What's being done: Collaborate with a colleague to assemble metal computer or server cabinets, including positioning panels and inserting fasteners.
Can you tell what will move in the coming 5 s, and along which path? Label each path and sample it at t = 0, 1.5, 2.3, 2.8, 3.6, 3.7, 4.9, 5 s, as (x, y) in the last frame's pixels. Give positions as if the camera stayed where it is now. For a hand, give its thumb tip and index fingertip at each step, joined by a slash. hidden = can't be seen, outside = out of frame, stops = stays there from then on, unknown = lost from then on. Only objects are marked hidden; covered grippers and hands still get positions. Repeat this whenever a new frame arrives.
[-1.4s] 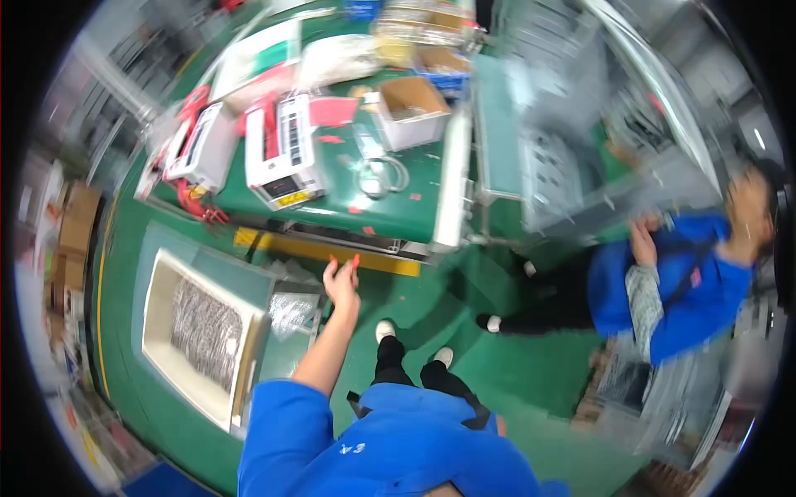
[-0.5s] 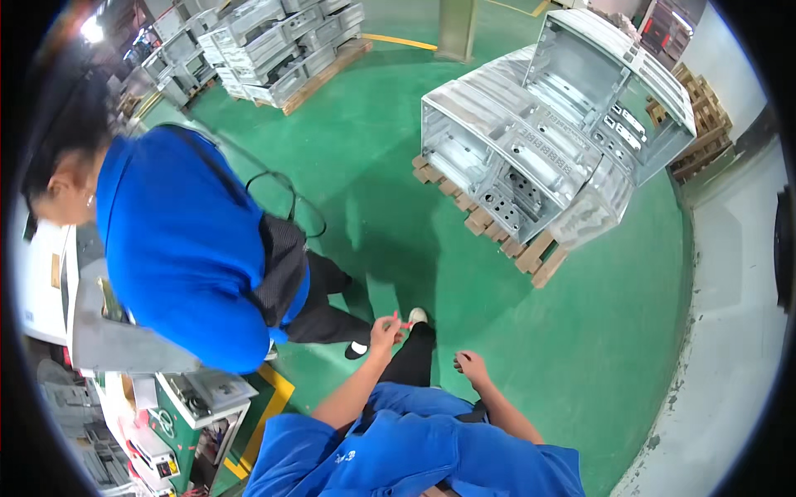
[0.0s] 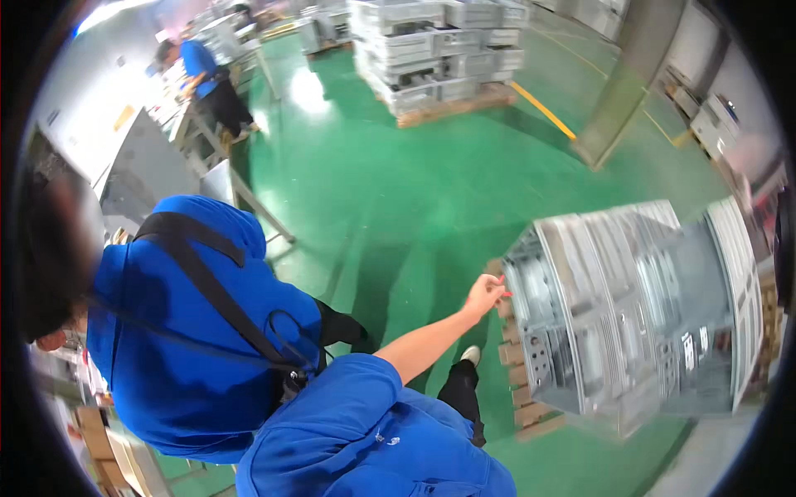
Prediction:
red tape strip: (502, 280) (300, 107) (258, 75) (227, 65) (203, 80) stops
red tape strip: (507, 294) (308, 105) (263, 73) (231, 63) (203, 80) stops
left hand: (502, 288)/(497, 283) (302, 105)/(299, 111) (259, 73)/(258, 77) (227, 64)/(228, 66) (202, 80)/(203, 81) stops
right hand: (490, 449)/(487, 452) (397, 110)/(398, 109) (342, 92)/(344, 93) (263, 66)/(263, 68) (204, 78)/(204, 78) stops

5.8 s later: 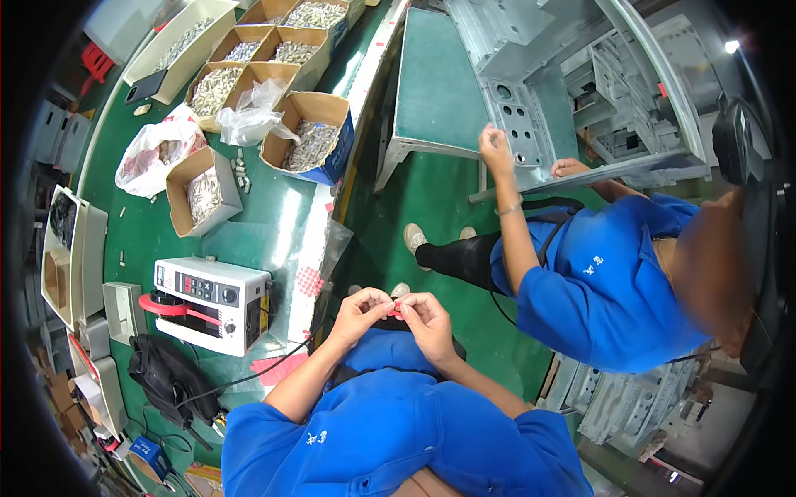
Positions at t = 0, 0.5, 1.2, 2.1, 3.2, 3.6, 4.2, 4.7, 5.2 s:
red tape strip: (396, 304) (399, 299) (454, 212) (473, 168) (456, 178) (451, 179) (453, 166) stops
red tape strip: (398, 314) (400, 310) (452, 227) (469, 178) (456, 190) (453, 192) (455, 181) stops
left hand: (389, 306)/(390, 302) (392, 299)/(393, 297) (446, 212)/(446, 214) (465, 165)/(465, 169) (447, 179)/(447, 181) (446, 186)/(442, 180) (449, 175)/(444, 167) stops
right hand: (404, 308)/(404, 303) (408, 300)/(406, 296) (461, 232)/(460, 223) (479, 183)/(480, 181) (464, 195)/(465, 195) (460, 196)/(460, 194) (463, 185)/(462, 183) stops

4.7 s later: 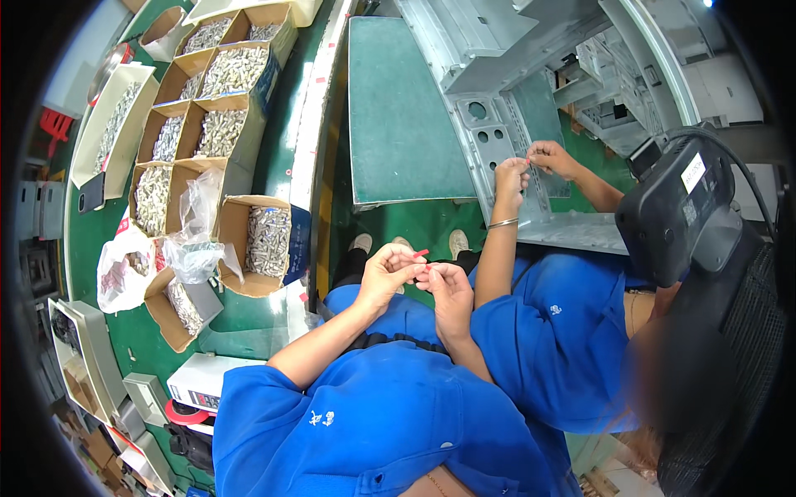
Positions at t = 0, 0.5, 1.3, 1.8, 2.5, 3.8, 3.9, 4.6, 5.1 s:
red tape strip: (420, 253) (417, 254) (416, 258) (420, 224) (439, 128) (438, 110) (445, 123) (435, 174) (410, 297)
red tape strip: (425, 267) (423, 268) (423, 269) (427, 236) (444, 139) (437, 123) (440, 135) (436, 189) (416, 305)
left hand: (418, 266)/(414, 255) (415, 265)/(409, 256) (414, 267)/(409, 260) (418, 234)/(414, 228) (438, 130)/(434, 132) (432, 111)/(429, 111) (438, 119)/(434, 119) (429, 180)/(426, 179) (409, 298)/(407, 302)
right hand: (434, 273)/(434, 268) (431, 273)/(432, 269) (430, 274)/(431, 270) (438, 267)/(441, 253) (467, 245)/(469, 233) (435, 247)/(431, 240) (436, 252)/(431, 245) (435, 294)/(431, 288) (475, 375)/(472, 369)

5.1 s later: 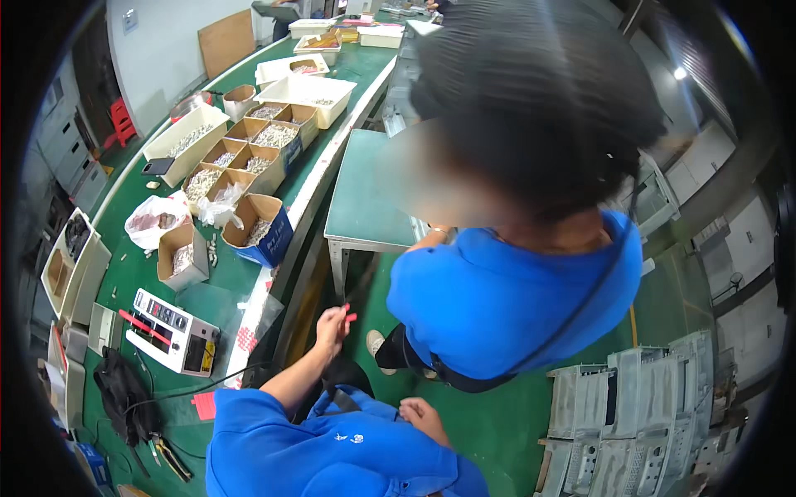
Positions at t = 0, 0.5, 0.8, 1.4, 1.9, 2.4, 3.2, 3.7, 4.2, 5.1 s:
grey metal cabinet shell: (462, 153) (462, 153) (462, 153) (462, 153) (462, 153) (462, 153) (401, 128) (420, 155) (463, 148) (469, 140)
red tape strip: (346, 308) (510, 421) (550, 385) (549, 291) (542, 212) (484, 118) hidden hidden hidden hidden
red tape strip: (351, 318) (505, 426) (544, 393) (551, 296) (546, 217) (488, 118) hidden hidden hidden hidden
left hand: (345, 308)/(343, 314) (506, 418)/(502, 419) (547, 382)/(543, 383) (551, 291)/(547, 293) (543, 213)/(540, 216) (489, 120)/(485, 120) (471, 113)/(473, 121) (462, 105)/(468, 111) (467, 103)/(472, 109) (466, 93)/(471, 99)
right hand: (406, 407)/(404, 402) (482, 440)/(477, 437) (534, 388)/(531, 386) (554, 372)/(553, 373) (543, 222)/(541, 223) (487, 151)/(485, 153) (374, 66)/(368, 73) (374, 81)/(370, 91) (394, 65)/(394, 71) (395, 66)/(392, 73)

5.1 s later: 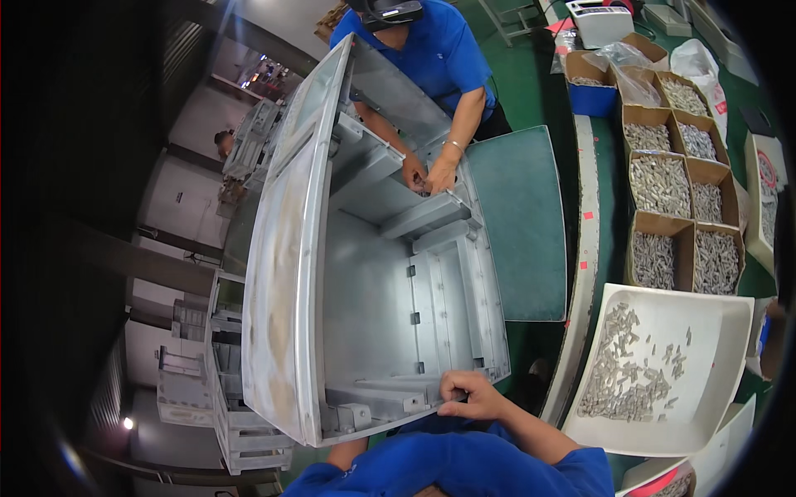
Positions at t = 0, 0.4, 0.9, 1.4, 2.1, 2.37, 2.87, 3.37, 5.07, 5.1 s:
grey metal cabinet shell: (373, 248) (361, 251) (359, 259) (362, 270) (367, 245) (378, 240) (358, 254) (403, 247) (447, 240) (447, 240)
left hand: (340, 381)/(340, 376) (342, 391)/(342, 386) (343, 400)/(344, 394) (346, 405)/(348, 399) (379, 359)/(386, 350) (381, 359)/(389, 349) (323, 357)/(332, 344) (407, 360)/(402, 350) (316, 329)/(319, 330) (315, 324)/(318, 325)
right hand: (439, 411)/(453, 401) (440, 414)/(455, 401) (443, 417)/(457, 400) (446, 419)/(459, 402) (456, 404)/(469, 395) (454, 402)/(467, 392) (378, 398)/(397, 398) (335, 388)/(350, 387) (306, 368)/(311, 363) (308, 364)/(313, 360)

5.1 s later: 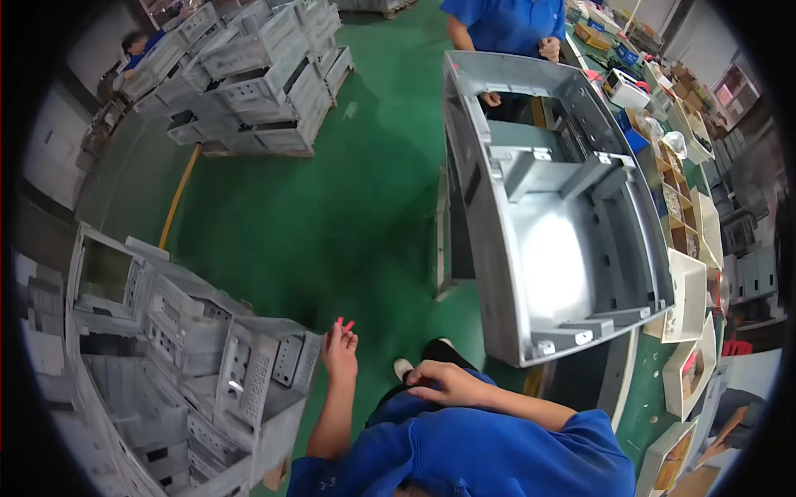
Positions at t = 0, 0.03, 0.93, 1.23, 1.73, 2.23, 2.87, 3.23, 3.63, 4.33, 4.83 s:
red tape strip: (340, 322) (338, 313) (407, 93) (511, 98) (583, 333) (645, 367) (661, 322) (671, 317) (681, 272) (650, 253) (666, 269)
red tape strip: (350, 326) (348, 318) (407, 99) (502, 104) (582, 224) (632, 374) (656, 337) (665, 329) (678, 286) (633, 268) (649, 266)
left hand: (336, 326)/(339, 327) (335, 317)/(338, 318) (402, 89)/(405, 92) (497, 95)/(504, 98) (570, 325)/(581, 322) (646, 354)/(641, 359) (656, 325)/(655, 320) (669, 318)/(667, 314) (679, 274)/(676, 272) (649, 253)/(644, 253) (664, 260)/(660, 260)
right hand: (419, 393)/(419, 383) (411, 387)/(411, 377) (398, 124)/(403, 123) (447, 133)/(452, 129) (531, 313)/(548, 309) (626, 387)/(634, 386) (658, 344)/(655, 343) (668, 334)/(667, 333) (682, 295)/(681, 295) (668, 273)/(669, 270) (671, 271)/(668, 273)

